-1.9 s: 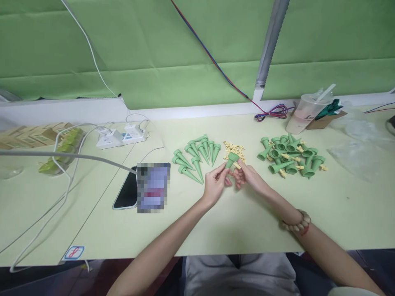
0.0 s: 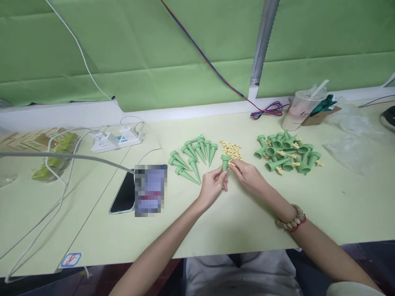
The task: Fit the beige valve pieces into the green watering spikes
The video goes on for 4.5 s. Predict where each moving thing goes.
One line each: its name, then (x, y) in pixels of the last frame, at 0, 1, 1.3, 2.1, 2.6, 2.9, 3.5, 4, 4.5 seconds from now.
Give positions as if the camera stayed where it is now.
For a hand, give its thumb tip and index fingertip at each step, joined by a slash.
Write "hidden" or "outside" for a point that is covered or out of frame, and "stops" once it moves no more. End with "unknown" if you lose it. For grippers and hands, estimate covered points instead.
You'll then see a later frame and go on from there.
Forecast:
green watering spike: (225, 165) (226, 168) (226, 166) (220, 163) (227, 166) (226, 166) (213, 161) (218, 163) (216, 164)
left hand: (229, 171)/(231, 179) (233, 174)/(232, 184) (232, 176)/(232, 181) (227, 168)/(224, 166) (233, 173)/(230, 169) (232, 172)/(228, 169) (222, 166)/(216, 165) (227, 168)/(217, 162) (226, 167)/(217, 171)
right hand: (230, 166)/(232, 171) (232, 165)/(234, 175) (232, 161)/(233, 176) (245, 161)/(236, 159) (243, 161)/(237, 159) (242, 161)/(237, 157) (244, 161)/(240, 160) (237, 158)/(229, 160) (239, 155)/(233, 155)

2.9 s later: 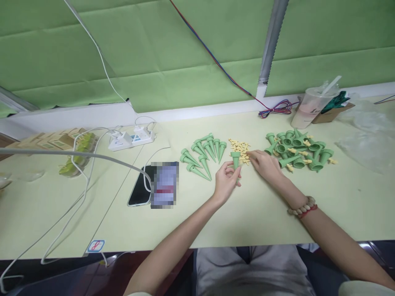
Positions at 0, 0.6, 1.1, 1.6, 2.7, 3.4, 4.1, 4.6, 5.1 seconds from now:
green watering spike: (236, 161) (224, 156) (229, 158) (226, 159) (230, 158) (238, 161) (235, 160) stops
beige valve piece: (247, 154) (250, 155) (245, 154) (250, 152) (242, 158) (247, 164) (245, 166) (242, 159) (244, 159)
left hand: (243, 167)/(238, 165) (233, 161)/(226, 161) (238, 163)/(227, 158) (237, 162)/(228, 166) (239, 165)/(232, 165) (239, 168)/(239, 172) (234, 165)/(236, 172) (234, 164)/(234, 168) (235, 164)/(236, 168)
right hand: (251, 157)/(246, 154) (253, 158)/(249, 157) (247, 153)/(239, 155) (250, 150)/(243, 151) (242, 161)/(240, 157) (245, 154)/(251, 171) (244, 157)/(250, 178) (241, 160)/(240, 160) (244, 155)/(242, 165)

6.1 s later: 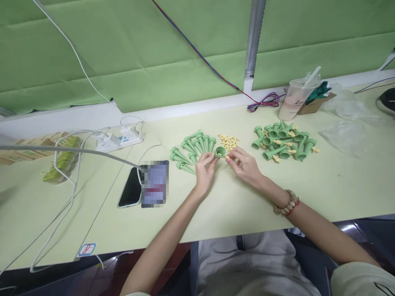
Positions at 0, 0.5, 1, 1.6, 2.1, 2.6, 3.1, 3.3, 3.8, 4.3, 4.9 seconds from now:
green watering spike: (220, 153) (220, 152) (223, 156) (224, 152) (225, 154) (225, 154) (230, 157) (226, 154) (266, 132) (276, 130) (277, 130)
left hand: (218, 159)/(221, 161) (220, 159)/(223, 161) (218, 160)/(223, 156) (225, 161)/(225, 154) (229, 161)/(229, 159) (223, 160)/(226, 155) (223, 161)/(227, 153) (223, 160)/(226, 153) (217, 157)/(219, 151) (217, 158)/(221, 154) (217, 160)/(222, 155)
right hand: (227, 159)/(226, 161) (227, 157)/(227, 160) (228, 152)/(233, 165) (232, 149)/(233, 162) (232, 148)/(235, 161) (229, 149)/(235, 161) (233, 147)/(230, 159) (230, 152)/(228, 142) (260, 135)/(260, 120) (276, 135)/(276, 120) (272, 132)/(277, 122)

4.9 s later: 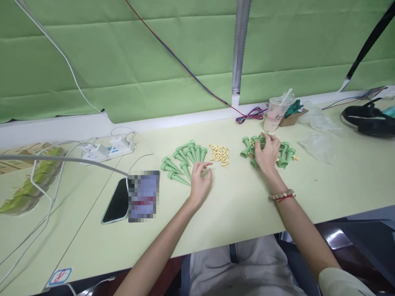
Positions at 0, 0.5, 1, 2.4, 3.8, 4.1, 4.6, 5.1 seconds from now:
green watering spike: (203, 154) (203, 154) (203, 154) (205, 160) (203, 164) (205, 165) (205, 167) (206, 169)
beige valve piece: hidden hidden hidden (222, 166) (223, 160) (224, 160) (236, 186) (236, 186)
left hand: (209, 170)/(213, 165) (212, 174)/(209, 167) (207, 170)/(206, 172) (196, 169)/(199, 158) (210, 164)/(210, 163) (215, 167)/(206, 167) (216, 167)/(207, 165) (217, 167)/(204, 161)
right hand: (258, 143)/(261, 134) (248, 146)/(245, 139) (224, 165)/(222, 160) (224, 167)/(220, 165) (223, 159)/(224, 158) (223, 159)/(228, 160) (226, 160)/(228, 162) (237, 188)/(230, 180)

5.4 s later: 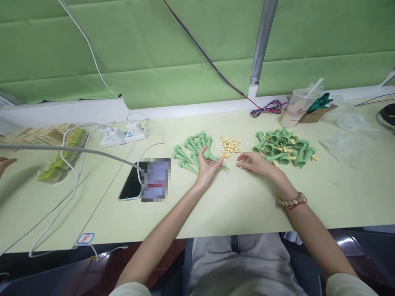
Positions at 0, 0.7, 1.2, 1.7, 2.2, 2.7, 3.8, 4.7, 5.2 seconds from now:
green watering spike: (212, 157) (216, 158) (216, 155) (216, 155) (220, 155) (222, 156) (223, 156) stops
beige valve piece: (238, 163) (235, 161) (234, 162) (232, 157) (232, 152) (228, 154) (230, 155) (229, 156) (233, 159)
left hand: (225, 158)/(208, 147) (226, 158)/(218, 149) (224, 157)/(220, 155) (224, 158)/(220, 153) (228, 160)/(225, 153) (229, 162)/(227, 153) (228, 164)/(225, 167) (225, 162)/(226, 165) (226, 163)/(228, 165)
right hand: (236, 165)/(237, 163) (236, 163)/(234, 159) (234, 165)/(234, 162) (233, 157)/(229, 158) (232, 152)/(230, 152) (230, 155)/(229, 154) (231, 156)/(229, 156) (231, 158)/(228, 160) (231, 150)/(236, 164)

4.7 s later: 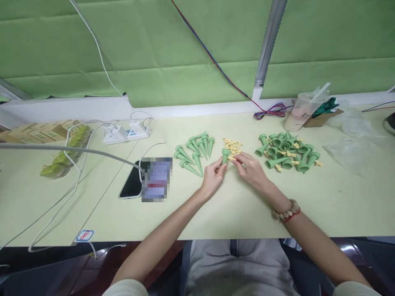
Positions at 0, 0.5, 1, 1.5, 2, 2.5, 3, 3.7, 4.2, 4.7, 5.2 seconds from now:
left hand: (228, 164)/(229, 167) (229, 165)/(230, 167) (226, 161)/(228, 165) (232, 165)/(234, 164) (231, 162)/(232, 156) (233, 165)/(233, 157) (234, 169)/(235, 160) (233, 166)/(235, 161) (236, 171)/(237, 170) (235, 169)/(233, 171) (231, 165)/(234, 163)
right hand: (234, 160)/(230, 162) (234, 152)/(239, 167) (234, 159)/(230, 158) (234, 161)/(234, 170) (235, 158)/(234, 168) (236, 158)/(235, 164) (235, 159)/(236, 168) (236, 158)/(235, 157) (235, 162)/(240, 170) (234, 154)/(241, 169) (237, 159)/(235, 155)

